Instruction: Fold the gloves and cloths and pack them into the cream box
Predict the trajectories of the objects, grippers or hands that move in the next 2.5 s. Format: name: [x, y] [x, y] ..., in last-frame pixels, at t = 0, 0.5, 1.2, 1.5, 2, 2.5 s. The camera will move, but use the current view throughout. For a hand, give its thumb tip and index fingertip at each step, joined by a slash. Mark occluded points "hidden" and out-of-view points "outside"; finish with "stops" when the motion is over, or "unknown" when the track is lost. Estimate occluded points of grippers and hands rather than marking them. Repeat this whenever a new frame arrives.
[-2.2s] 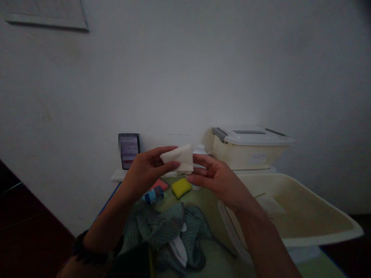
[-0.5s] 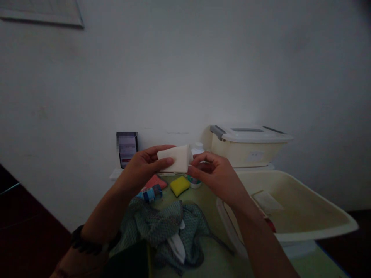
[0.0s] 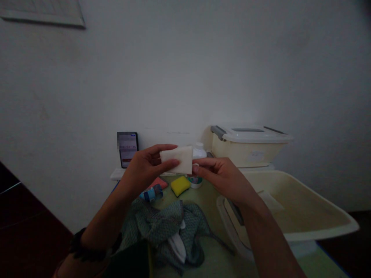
left hand: [181, 163]/[178, 149] [175, 157]/[177, 149] [184, 158]/[178, 148] [185, 161]/[182, 148] [184, 162]/[178, 152] [180, 160]/[182, 151]
right hand: [191, 170]/[185, 172] [188, 171]/[186, 168] [195, 155]/[193, 160] [189, 165]/[188, 157] stops

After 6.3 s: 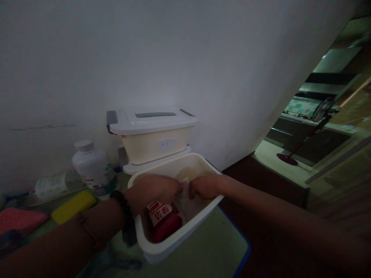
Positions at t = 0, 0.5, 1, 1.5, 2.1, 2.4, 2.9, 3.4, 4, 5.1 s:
folded white cloth: [185, 193] [186, 197] [188, 198] outside stops
cream box with red canister inside: [176, 210] [176, 210] [176, 210] [179, 207] [178, 206] [141, 223] outside outside outside outside
right hand: [202, 196]/[190, 202] [194, 198]/[192, 192] [198, 186]/[192, 188] [204, 170]/[197, 169] [217, 167]/[205, 159] [209, 170]/[197, 164] [101, 177]/[108, 169] [88, 194]/[79, 178] [116, 216]/[89, 197] [153, 202]/[139, 195]

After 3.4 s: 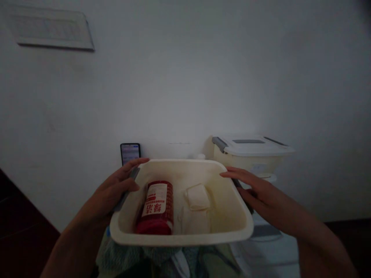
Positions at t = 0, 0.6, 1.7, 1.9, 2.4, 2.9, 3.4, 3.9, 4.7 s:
cream box with red canister inside: [182, 204] [182, 226] [177, 226] [175, 225] [178, 226] [178, 226] [180, 237] [184, 256] [184, 256]
white lid with grey handle: [265, 238] [265, 238] [265, 238] [265, 240] [265, 243] [302, 230] [197, 208] [183, 193] [188, 208]
left hand: [140, 186]/[146, 160] [141, 196]/[151, 178] [161, 184]/[162, 180] [160, 184]/[164, 182] [162, 187]/[165, 183] [161, 188]/[164, 182] unknown
right hand: [236, 186]/[222, 175] [228, 210]/[208, 189] [249, 214]/[232, 203] [264, 234]/[244, 223] [266, 243]/[253, 233] [313, 234]/[292, 220] [206, 196]/[193, 180] [220, 174]/[219, 156] [218, 185]/[211, 174]

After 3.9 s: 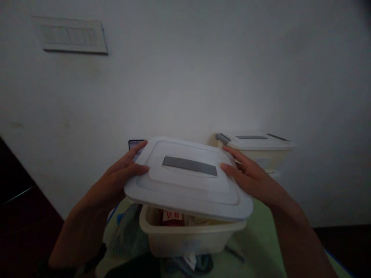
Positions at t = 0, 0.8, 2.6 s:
cream box with red canister inside: [190, 230] [190, 230] [199, 223]
white lid with grey handle: [189, 177] [193, 195] [199, 191]
left hand: [148, 165]/[145, 144] [171, 167]/[172, 163] unknown
right hand: [223, 164]/[221, 148] [221, 177]/[214, 168] [229, 168]/[225, 173]

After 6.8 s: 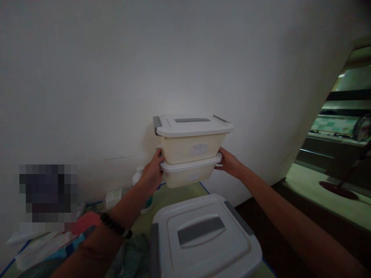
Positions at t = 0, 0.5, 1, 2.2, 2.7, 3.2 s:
cream box with red canister inside: [203, 259] [203, 259] outside [192, 206] [189, 202] [186, 198]
white lid with grey handle: [202, 235] [202, 235] [212, 268] [191, 195] [189, 191] [186, 186]
cream lidded box with grey latches: [192, 138] [201, 149] [210, 162] [196, 135] [196, 135] [187, 133]
cream lidded box with grey latches: [191, 171] [200, 219] [206, 243] [193, 174] [193, 174] [185, 169]
right hand: [215, 147]/[208, 151] [243, 168]/[226, 172] [269, 188]/[238, 178] [224, 168]/[213, 168] unknown

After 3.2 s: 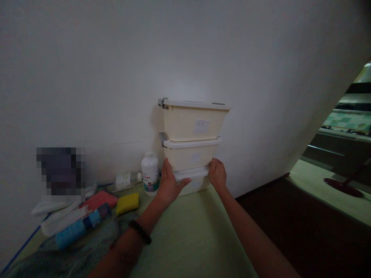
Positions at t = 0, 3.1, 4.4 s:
cream lidded box with grey latches: [194, 120] [147, 188] [128, 224]
right hand: [208, 160]/[210, 155] [188, 151]/[171, 145] [165, 179]/[164, 177]

